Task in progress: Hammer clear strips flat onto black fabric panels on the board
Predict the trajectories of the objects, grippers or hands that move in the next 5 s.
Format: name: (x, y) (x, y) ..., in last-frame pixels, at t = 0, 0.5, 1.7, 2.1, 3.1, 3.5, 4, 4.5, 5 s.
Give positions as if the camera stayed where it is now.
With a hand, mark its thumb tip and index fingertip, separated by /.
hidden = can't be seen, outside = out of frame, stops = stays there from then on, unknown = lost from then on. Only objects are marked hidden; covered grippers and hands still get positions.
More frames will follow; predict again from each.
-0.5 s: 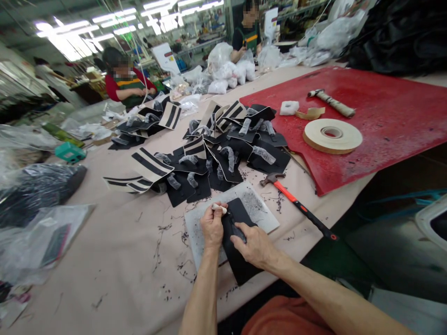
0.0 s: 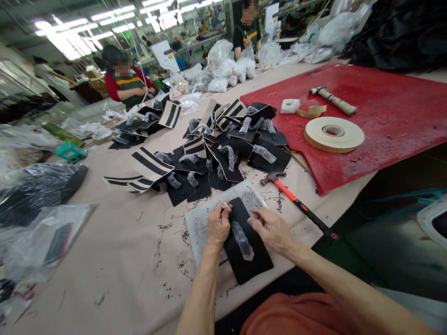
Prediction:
claw hammer with orange and black handle: (299, 202) (294, 210) (270, 203) (287, 201) (289, 202) (289, 202) (289, 202) (289, 202) (292, 207)
small white-wrapped punch tool: (225, 207) (226, 206) (227, 206) (227, 207) (197, 227) (199, 225) (223, 207) (227, 206) (230, 204)
black fabric panel with clear strip: (242, 240) (242, 240) (242, 240) (242, 240) (237, 211) (247, 231) (246, 237) stops
left hand: (227, 208)/(229, 204) (228, 207)/(230, 204) (230, 209)/(233, 208) (229, 209)/(230, 201) (199, 224)/(202, 225) (202, 222)/(202, 221) (224, 205)/(226, 202) (228, 206)/(230, 204) (233, 207)/(236, 204)
right hand: (252, 217)/(250, 213) (286, 204)/(288, 209) (270, 209)/(274, 209) (279, 201)/(279, 196) (250, 192)/(248, 192) (245, 235)/(247, 210) (239, 238)/(240, 224) (238, 242)/(239, 224) (289, 207)/(290, 207)

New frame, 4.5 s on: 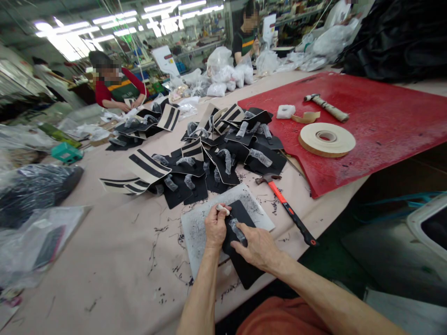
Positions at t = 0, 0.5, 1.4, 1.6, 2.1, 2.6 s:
claw hammer with orange and black handle: (287, 206) (286, 210) (269, 213) (280, 195) (284, 207) (271, 213)
left hand: (224, 209)/(226, 207) (229, 210)/(232, 207) (230, 211)/(235, 212) stops
right hand: (233, 245)/(235, 227) (284, 210)/(285, 210) (267, 215)/(274, 216) (270, 199)/(273, 203) (279, 206)/(283, 213) (269, 217)/(273, 218)

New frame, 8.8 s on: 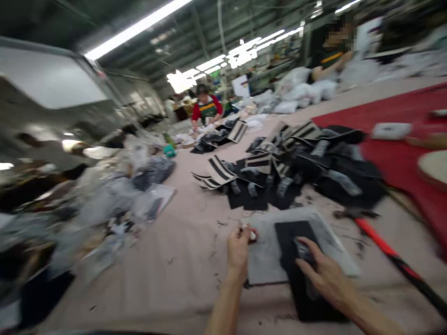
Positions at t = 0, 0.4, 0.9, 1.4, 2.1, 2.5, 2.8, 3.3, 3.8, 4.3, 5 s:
claw hammer with orange and black handle: (391, 254) (391, 254) (391, 254) (391, 254) (410, 268) (362, 249) (375, 237) (365, 253) (406, 256) stops
small white-wrapped punch tool: (248, 233) (279, 227) (288, 227) (290, 227) (297, 229) (298, 230) (298, 230) (299, 235) (297, 231) (294, 228) (279, 212)
black fabric panel with clear strip: (306, 266) (316, 272) (317, 272) (318, 271) (319, 276) (319, 276) (319, 276) (319, 276) (319, 276) (317, 281) (306, 234)
left hand: (254, 227)/(254, 230) (280, 222)/(279, 222) (288, 223)/(289, 223) (291, 225)/(294, 226) (299, 231)/(303, 231) (300, 233)/(305, 235) (301, 233)/(306, 236) (302, 234)/(307, 237) (302, 235)/(304, 234) (304, 227)/(300, 233) (284, 212)/(279, 212)
right hand: (297, 255)/(294, 240) (304, 265)/(303, 257) (306, 263)/(307, 262) (306, 265)/(307, 261) (391, 264)/(396, 266) (356, 246)/(367, 256) (361, 238)/(367, 248) (361, 255)/(372, 263) (344, 254)/(335, 240) (312, 256)/(302, 245) (323, 234)/(313, 223)

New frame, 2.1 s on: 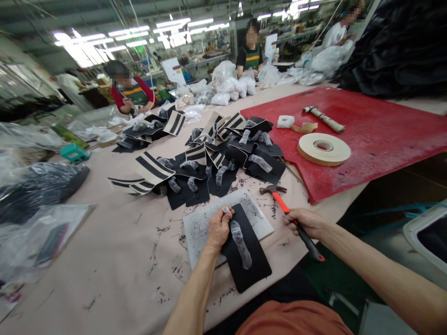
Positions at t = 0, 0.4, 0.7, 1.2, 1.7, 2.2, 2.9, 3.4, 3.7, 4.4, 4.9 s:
claw hammer with orange and black handle: (290, 215) (263, 214) (267, 203) (265, 216) (285, 209) stops
small white-wrapped punch tool: (228, 212) (228, 213) (229, 212) (229, 217) (228, 214) (225, 212) (206, 203) (216, 211) (213, 215) (216, 216) (216, 217)
black fabric panel with clear strip: (242, 246) (242, 246) (242, 246) (242, 246) (242, 246) (243, 249) (232, 214) (238, 242) (235, 247) stops
left hand: (229, 213)/(233, 211) (230, 214)/(234, 214) (230, 215)/(235, 215) (231, 215)/(235, 216) (231, 215)/(234, 214) (232, 209)/(230, 215) (209, 202)/(206, 202) (218, 210)/(218, 209) (212, 212)/(215, 213) (215, 213)/(218, 214) (216, 215)/(219, 215)
right hand: (283, 216)/(285, 216) (261, 213)/(268, 217) (262, 207)/(266, 212) (265, 218)/(271, 221) (259, 220)/(253, 212) (240, 230)/(233, 224) (245, 210)/(238, 202) (237, 255)/(237, 230) (231, 257)/(235, 233) (231, 253)/(229, 245) (231, 251)/(232, 247)

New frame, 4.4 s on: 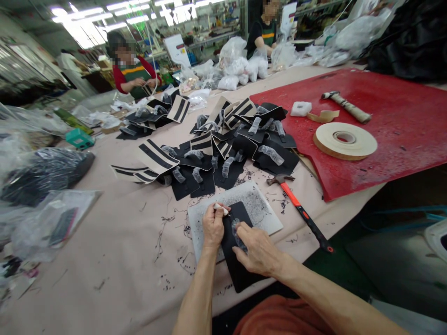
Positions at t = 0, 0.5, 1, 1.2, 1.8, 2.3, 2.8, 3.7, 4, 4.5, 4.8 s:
claw hammer with orange and black handle: (299, 207) (299, 207) (299, 207) (298, 208) (270, 217) (280, 191) (296, 208) stops
small white-wrapped punch tool: (221, 208) (222, 210) (226, 210) (226, 209) (228, 212) (228, 211) (229, 212) (202, 195) (189, 235) (197, 228) (198, 226)
black fabric panel with clear strip: (242, 243) (243, 243) (243, 245) (243, 245) (243, 245) (243, 245) (243, 245) (237, 241) (227, 194) (197, 178) (199, 178)
left hand: (221, 206)/(224, 207) (222, 208)/(225, 208) (228, 211)/(230, 208) (229, 211)/(231, 208) (231, 213)/(234, 212) (231, 213)/(235, 214) (231, 213)/(235, 214) (211, 196)/(206, 198) (194, 226)/(198, 231) (198, 229)/(205, 229) (202, 226)/(205, 227)
right hand: (237, 248)/(236, 239) (237, 246)/(238, 242) (275, 213)/(277, 208) (296, 212)/(297, 209) (266, 216)/(272, 218) (275, 202)/(278, 206) (293, 209)/(297, 215) (235, 232)/(229, 225) (235, 186)/(231, 186) (198, 180)/(200, 172) (216, 149)/(221, 147)

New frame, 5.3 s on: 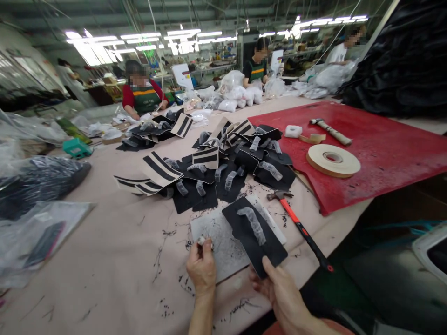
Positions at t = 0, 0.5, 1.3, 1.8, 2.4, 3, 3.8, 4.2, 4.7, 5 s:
claw hammer with orange and black handle: (299, 224) (299, 224) (299, 224) (299, 224) (286, 216) (295, 192) (311, 223) stops
small white-wrapped punch tool: (202, 241) (203, 240) (233, 218) (238, 216) (239, 215) (240, 215) (240, 217) (237, 212) (211, 218) (231, 216)
black fabric panel with clear strip: (254, 231) (258, 245) (252, 252) (254, 252) (254, 252) (254, 252) (254, 252) (253, 255) (260, 234) (256, 249)
left hand: (207, 240)/(207, 241) (206, 238)/(207, 241) (234, 215)/(234, 214) (241, 218)/(241, 216) (243, 218)/(244, 218) (244, 219)/(245, 219) (243, 219)/(245, 214) (243, 206)/(237, 210) (217, 213)/(213, 214) (234, 214)/(234, 213)
right hand: (260, 253)/(256, 259) (271, 241)/(256, 225) (254, 239)/(244, 234) (283, 229)/(280, 220) (283, 218)/(287, 225) (287, 203)/(287, 210) (275, 228)/(270, 221) (249, 240)/(244, 240) (260, 238)/(257, 222) (253, 256)/(250, 237)

